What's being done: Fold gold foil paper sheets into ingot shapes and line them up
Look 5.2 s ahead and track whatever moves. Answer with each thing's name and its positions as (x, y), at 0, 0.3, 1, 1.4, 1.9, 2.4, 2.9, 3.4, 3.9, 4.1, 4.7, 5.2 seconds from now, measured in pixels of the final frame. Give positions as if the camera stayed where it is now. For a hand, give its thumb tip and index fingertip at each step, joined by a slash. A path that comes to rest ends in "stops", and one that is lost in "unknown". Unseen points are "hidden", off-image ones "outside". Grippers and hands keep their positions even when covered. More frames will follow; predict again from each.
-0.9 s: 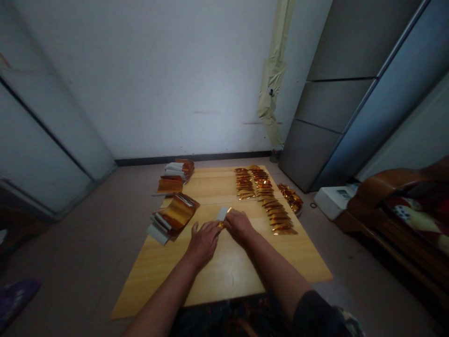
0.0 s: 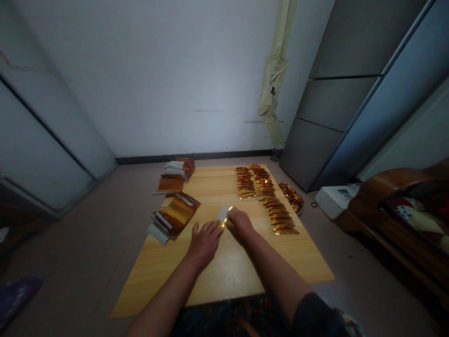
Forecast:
left hand: (217, 236)/(224, 229) (218, 236)/(225, 230) (219, 225)/(220, 225) (217, 225)/(219, 227) (222, 230)/(221, 227) (223, 229)/(221, 228) (221, 228)/(222, 228) (220, 236)/(227, 228) (220, 237)/(227, 228) (222, 235)/(228, 227) (222, 238)/(227, 229) (226, 233)/(227, 229)
right hand: (227, 220)/(227, 221) (232, 219)/(229, 222) (230, 228)/(229, 229) (227, 235)/(226, 237) (229, 231)/(229, 234) (228, 232)/(227, 232) (234, 228)/(234, 231) (233, 222)/(234, 224) (231, 221)/(234, 223) (230, 223)/(234, 223) (238, 223)/(235, 220) (237, 222)/(232, 222)

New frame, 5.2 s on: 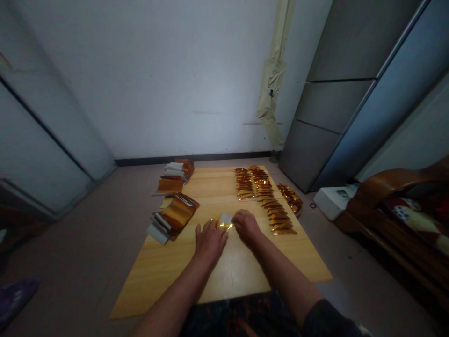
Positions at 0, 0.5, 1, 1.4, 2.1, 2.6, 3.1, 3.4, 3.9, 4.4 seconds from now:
left hand: (225, 233)/(226, 230) (217, 230)/(218, 232) (217, 232)/(221, 225) (216, 233)/(221, 219) (218, 234)/(221, 219) (218, 232)/(222, 218) (219, 233)/(222, 223) (219, 233)/(222, 222) (221, 232)/(221, 229) (216, 234)/(221, 228)
right hand: (236, 222)/(231, 223) (226, 245)/(224, 247) (225, 237)/(224, 237) (221, 234)/(217, 236) (223, 229)/(221, 232) (222, 228)/(222, 230) (230, 227)/(226, 227) (231, 229)/(227, 225) (225, 237)/(218, 236) (229, 237)/(229, 238)

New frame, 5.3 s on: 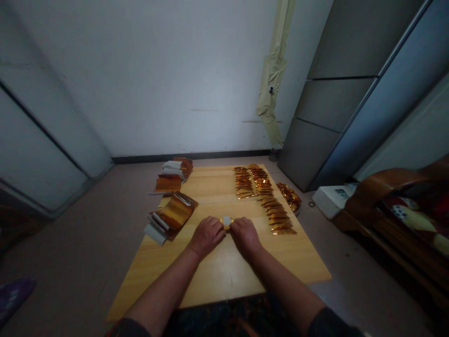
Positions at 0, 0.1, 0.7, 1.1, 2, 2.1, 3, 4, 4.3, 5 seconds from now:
left hand: (224, 228)/(222, 230) (222, 228)/(223, 228) (217, 222)/(222, 214) (216, 222)/(222, 215) (217, 221)/(222, 215) (217, 220)/(223, 217) (224, 225)/(226, 227) (217, 231)/(223, 228) (218, 230)/(223, 229) (225, 231)/(225, 229)
right hand: (231, 228)/(231, 230) (231, 228)/(231, 230) (235, 221)/(234, 222) (235, 220)/(234, 223) (235, 220)/(234, 221) (235, 220)/(235, 222) (233, 218)/(232, 221) (233, 222)/(232, 219) (244, 220)/(241, 219) (235, 218)/(232, 217)

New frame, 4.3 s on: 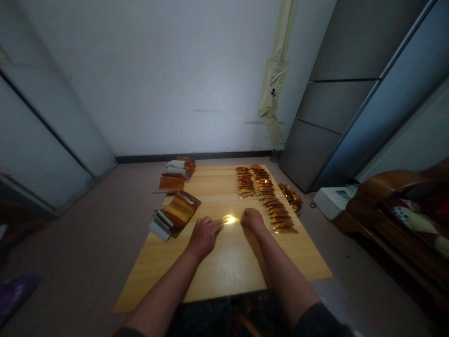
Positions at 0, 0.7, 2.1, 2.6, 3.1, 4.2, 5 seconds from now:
left hand: (220, 229)/(225, 227) (227, 230)/(227, 227) (228, 227)/(229, 221) (228, 223)/(228, 223) (228, 222)/(228, 223) (225, 221)/(225, 218) (219, 220)/(223, 215)
right hand: (245, 219)/(243, 218) (237, 218)/(234, 217) (232, 214)/(232, 212) (237, 212)/(234, 211) (242, 213)/(240, 215) (232, 218)/(231, 220) (233, 218)/(231, 221)

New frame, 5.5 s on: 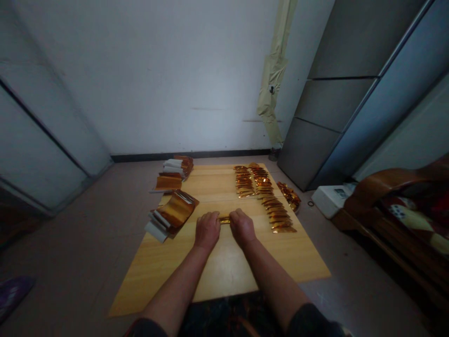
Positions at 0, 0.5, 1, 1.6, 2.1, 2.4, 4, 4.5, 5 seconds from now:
gold foil paper sheet: (224, 220) (222, 221) (225, 221) (247, 203) (245, 198) stops
right hand: (232, 218)/(231, 221) (229, 220)/(229, 224) (232, 218)/(231, 221) (257, 200)/(255, 202) (254, 197)/(252, 198) (253, 196)/(251, 197) (234, 214)/(234, 216) stops

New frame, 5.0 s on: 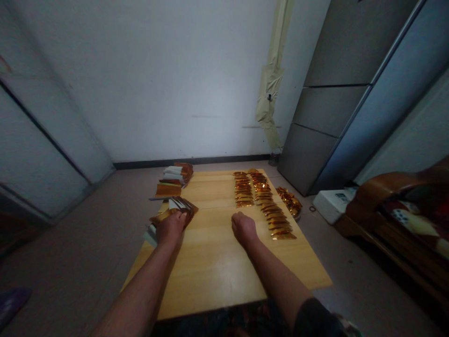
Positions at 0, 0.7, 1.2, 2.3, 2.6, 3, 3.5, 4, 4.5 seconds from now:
gold foil paper sheet: (171, 208) (220, 228) (221, 234) (219, 225) (219, 222) (232, 224) (225, 225) (220, 224) (218, 224)
left hand: (185, 213)/(182, 222) (216, 237)/(221, 238) (211, 240)/(218, 239) (207, 216)/(208, 218) (210, 208)/(216, 209) (223, 227)/(228, 218) (223, 240)/(228, 236) (214, 236)/(220, 234) (211, 230)/(216, 224)
right hand: (234, 220)/(234, 222) (238, 232)/(229, 214) (239, 243)/(235, 245) (226, 239)/(226, 236) (232, 227)/(230, 225) (236, 233)/(245, 213) (235, 245)/(231, 225) (232, 223)/(228, 226) (224, 216)/(225, 219)

